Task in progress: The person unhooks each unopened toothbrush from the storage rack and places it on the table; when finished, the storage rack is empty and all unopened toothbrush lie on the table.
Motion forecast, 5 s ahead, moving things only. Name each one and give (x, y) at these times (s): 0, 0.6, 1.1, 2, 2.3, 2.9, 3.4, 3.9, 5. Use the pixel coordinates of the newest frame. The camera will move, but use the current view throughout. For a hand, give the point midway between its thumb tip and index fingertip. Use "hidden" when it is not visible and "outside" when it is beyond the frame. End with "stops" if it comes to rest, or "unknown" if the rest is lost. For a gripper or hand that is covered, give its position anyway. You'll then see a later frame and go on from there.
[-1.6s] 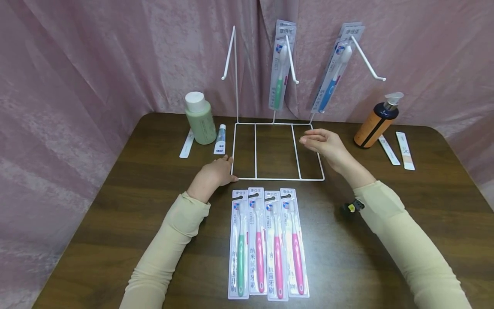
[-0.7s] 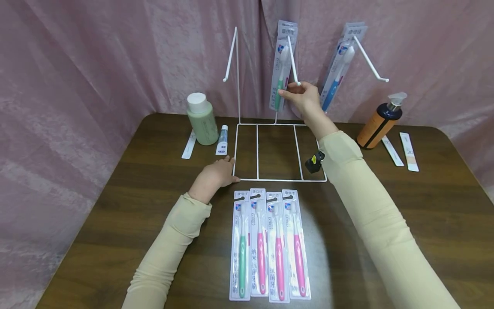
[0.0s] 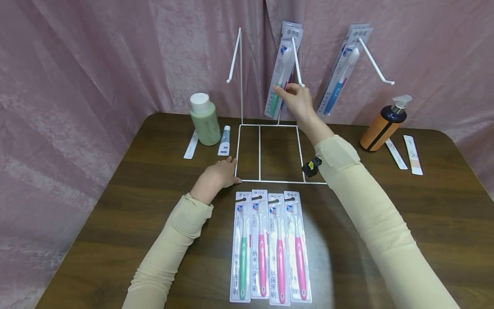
packaged green toothbrush: hidden (286, 88) (288, 102) (299, 126) (303, 134) (314, 140) (319, 192) (331, 238) (316, 244)

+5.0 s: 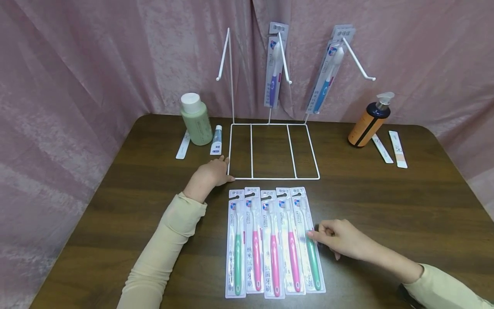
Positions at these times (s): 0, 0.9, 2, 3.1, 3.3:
packaged purple toothbrush: (276, 65) (276, 65) (273, 66) (273, 75) (275, 79)
right hand: (313, 237) (297, 134) (271, 89) (269, 94) (271, 97)

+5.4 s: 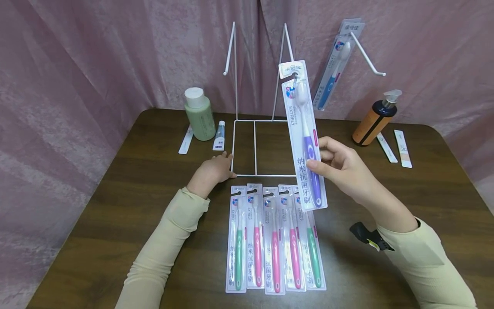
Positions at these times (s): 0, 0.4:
packaged purple toothbrush: (303, 136) (316, 147)
right hand: (304, 158) (316, 175)

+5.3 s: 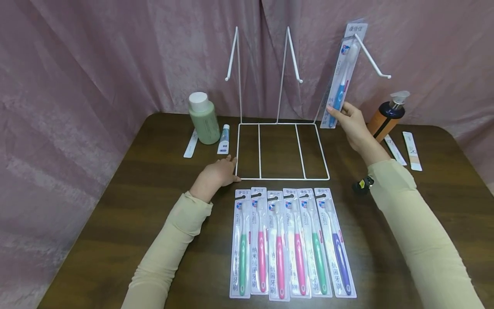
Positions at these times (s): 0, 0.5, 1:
packaged blue toothbrush: (343, 76) (352, 90) (358, 105)
right hand: (326, 104) (344, 116) (351, 133)

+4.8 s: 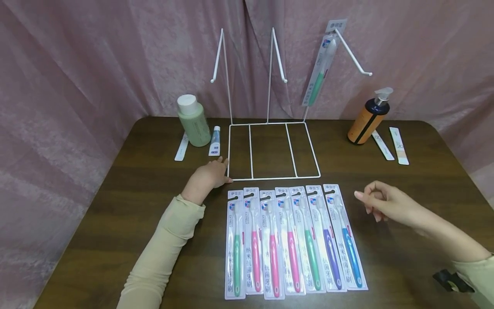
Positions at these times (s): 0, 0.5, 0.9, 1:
right hand: (356, 197) (340, 140) (323, 119) (322, 116)

